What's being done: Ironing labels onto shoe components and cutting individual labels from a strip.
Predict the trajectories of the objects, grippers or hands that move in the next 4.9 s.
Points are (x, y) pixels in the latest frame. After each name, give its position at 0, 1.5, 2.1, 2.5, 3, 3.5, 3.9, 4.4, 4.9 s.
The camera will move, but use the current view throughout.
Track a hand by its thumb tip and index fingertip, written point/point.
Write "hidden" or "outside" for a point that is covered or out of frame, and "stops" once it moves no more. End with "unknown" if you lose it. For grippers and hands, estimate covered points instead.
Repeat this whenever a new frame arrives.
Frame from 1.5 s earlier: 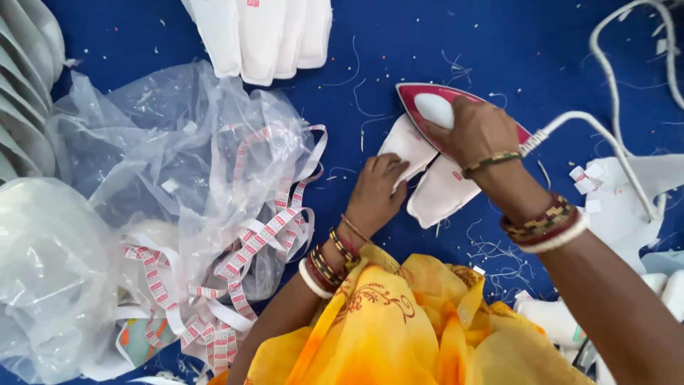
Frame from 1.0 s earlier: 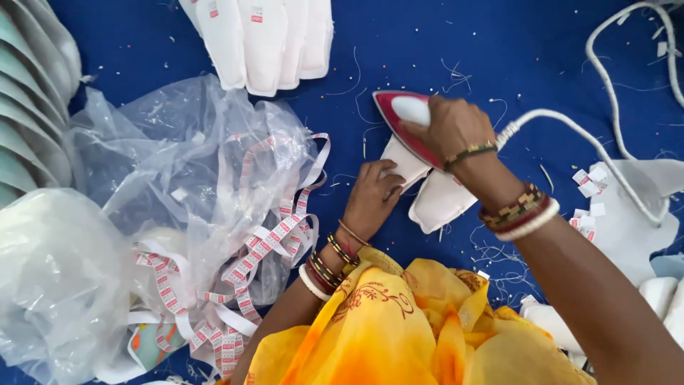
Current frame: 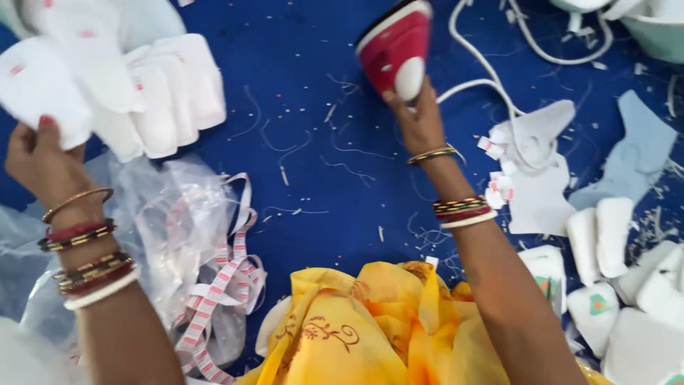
red and white electric iron: (395, 51) (384, 74) (384, 74) (384, 74) (384, 74) (384, 74) (384, 74) (383, 67) (398, 159)
white padded shoe tongue: (45, 91) (120, 120) stops
white padded shoe tongue: hidden (334, 201) (292, 184) (277, 196) stops
white padded shoe tongue: hidden (377, 201) (371, 185) (371, 185) (368, 184) (373, 181) (376, 182) (381, 177) (378, 186)
small red and white label: (432, 262) (432, 262) (432, 262) (422, 247) (408, 226) (382, 166) (375, 164) (376, 163) hidden
left hand: (55, 119)/(43, 107) (342, 213)/(337, 197) (321, 196)/(296, 167) (383, 250)/(385, 225) (379, 232)/(376, 209) (373, 219)/(374, 188) (372, 219)/(368, 168) stops
right hand: (389, 89)/(410, 68) (384, 196)/(387, 169) (427, 237)/(425, 229) (435, 261)/(426, 249) (417, 224)/(414, 221) (386, 163)/(378, 153) (378, 158)/(378, 148) (391, 104)/(403, 72) (378, 160)/(411, 139)

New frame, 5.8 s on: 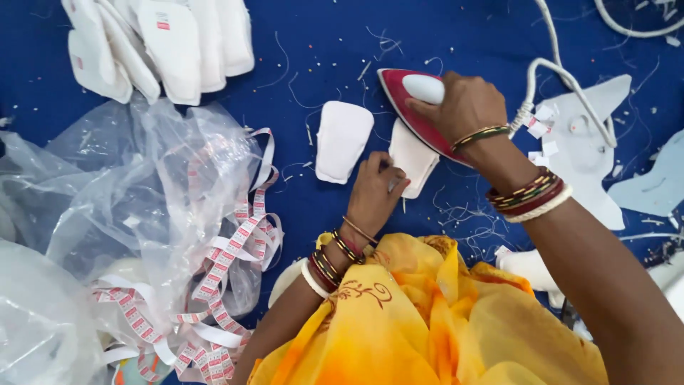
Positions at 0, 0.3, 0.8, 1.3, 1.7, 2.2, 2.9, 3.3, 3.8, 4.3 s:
red and white electric iron: (436, 112) (436, 141) (464, 18) (484, 58) stops
white padded shoe tongue: (343, 141) (343, 141) (343, 141) (343, 141) (370, 141) (362, 131) (362, 131) (362, 131) (362, 131) (368, 136)
white padded shoe tongue: (413, 158) (412, 169) (377, 117) (151, 61) stops
small red and white label: hidden hidden (378, 92) (137, 32) stops
small red and white label: hidden hidden hidden hidden hidden hidden (594, 245) (600, 241) (575, 245) (404, 156)
white shoe tongue with green logo: (528, 267) (528, 267) (528, 267) (528, 267) (528, 267) (528, 267) (577, 311) (585, 303) stops
left hand: (410, 187)/(401, 178) (406, 184)/(398, 177) (347, 140)/(336, 126) (292, 127)/(264, 107) (368, 190)/(358, 156) (444, 326)/(483, 296) (447, 329)/(467, 304) (443, 326)/(467, 300) (423, 232)/(431, 213) (369, 171)/(357, 147)
right hand: (409, 110)/(446, 95) (414, 141)/(446, 123) (462, 47)/(476, 28) (472, 108)/(503, 75) (591, 197)/(626, 184) (631, 194)/(669, 176) (591, 308)/(585, 290) (600, 250)/(609, 236) (572, 247)/(578, 235) (408, 161)/(406, 156)

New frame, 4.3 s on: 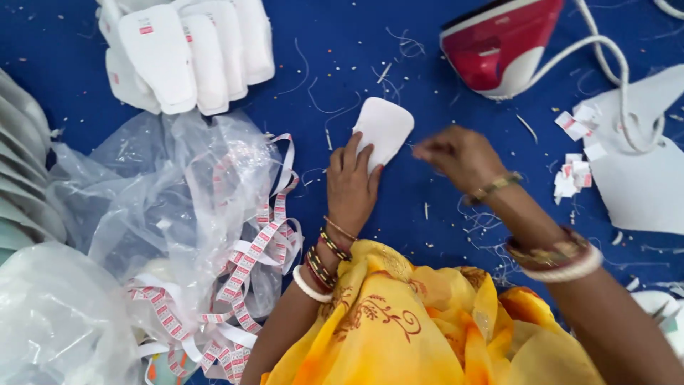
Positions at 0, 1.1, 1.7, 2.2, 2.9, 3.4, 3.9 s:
red and white electric iron: (500, 47) (500, 47) (500, 47) (445, 63) (409, 95) (393, 109) (377, 60)
white padded shoe tongue: (381, 133) (381, 130) (379, 139) (374, 133) (373, 146) (376, 157) (376, 151)
small red and white label: (419, 152) (380, 120) (381, 128) (379, 121) (378, 129) (381, 132) (383, 135)
left hand: (382, 168)/(369, 143) (381, 172)/(376, 128) (377, 176)/(373, 132) (375, 176)/(372, 130) (370, 172)/(365, 155) (376, 174)/(353, 151) (365, 168)/(335, 137)
right hand: (422, 158)/(421, 152) (449, 154)/(453, 141) (516, 156)/(560, 125) (430, 68)/(460, 62) (368, 108)/(408, 101) (354, 119)/(391, 110) (353, 70)/(391, 52)

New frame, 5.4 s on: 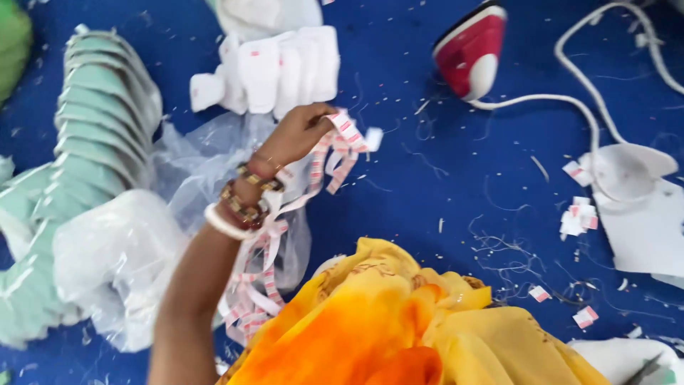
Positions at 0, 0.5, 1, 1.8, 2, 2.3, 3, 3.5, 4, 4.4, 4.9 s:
long strip of red and white labels: (326, 150) (332, 141) (340, 145) (88, 180) (136, 264) (169, 212) (242, 202) (274, 206) (285, 199) (272, 209) (288, 206)
black scissors: (645, 370) (648, 357) (650, 344) (502, 237) (478, 240) (471, 252) (456, 257) (453, 254) (455, 254) (456, 253) (451, 243)
left hand: (331, 127)/(335, 119) (239, 131)/(218, 96) (364, 155)/(368, 150) (117, 155)/(117, 143) (64, 167)/(60, 151) (231, 145)/(228, 145) (300, 162)/(309, 159) (327, 178)/(322, 172) (254, 145)/(236, 154) (324, 186)/(328, 173) (366, 193)/(361, 171)

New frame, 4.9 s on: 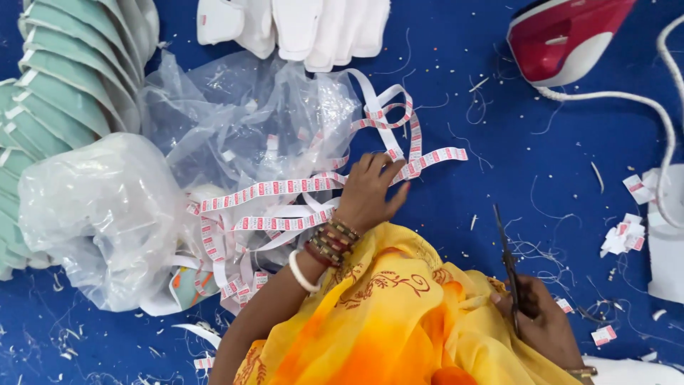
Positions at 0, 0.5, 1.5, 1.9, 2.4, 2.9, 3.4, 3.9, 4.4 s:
long strip of red and white labels: (310, 185) (329, 186) (338, 184) stops
black scissors: (511, 269) (479, 245) (491, 219) (491, 219) (537, 223) (489, 225) (490, 226) (478, 229) (479, 226)
left hand: (405, 186)/(403, 160) (446, 185)/(440, 170) (455, 190)/(461, 183) (453, 190)/(459, 183) (444, 189)/(448, 182) (443, 187)/(447, 179) (447, 190)/(451, 184) (451, 192)/(455, 185) (453, 196)/(456, 190)
right hand: (496, 296)/(505, 286) (475, 278)/(467, 269) (478, 261)/(475, 252) (474, 254)/(478, 246) (508, 255)/(510, 247) (478, 261)/(470, 251) (469, 261)/(472, 255) (463, 262)/(461, 257) (457, 263)/(464, 255)

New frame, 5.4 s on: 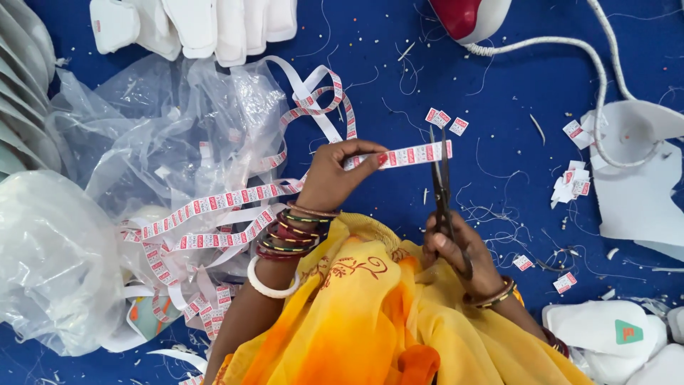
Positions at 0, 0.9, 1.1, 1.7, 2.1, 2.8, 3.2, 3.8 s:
black scissors: (442, 195) (446, 202) (437, 201) (438, 191) (440, 192) (433, 192) (444, 190) (595, 211)
small red and white label: hidden hidden hidden (447, 163) (447, 161) (592, 230) (592, 230) hidden
left hand: (381, 160)/(386, 152) (391, 164)/(394, 156) (395, 162)/(397, 153) (401, 168)/(403, 160) (402, 168)/(404, 160) (413, 169)/(415, 161) (399, 165)/(400, 158) (388, 166)/(388, 161)
right hand: (434, 237)/(429, 227) (435, 241)/(435, 232) (426, 239)/(427, 230) (424, 228)/(425, 221) (422, 231)/(429, 223) (419, 230)/(423, 221) (439, 225)/(452, 213) (591, 237)/(608, 230)

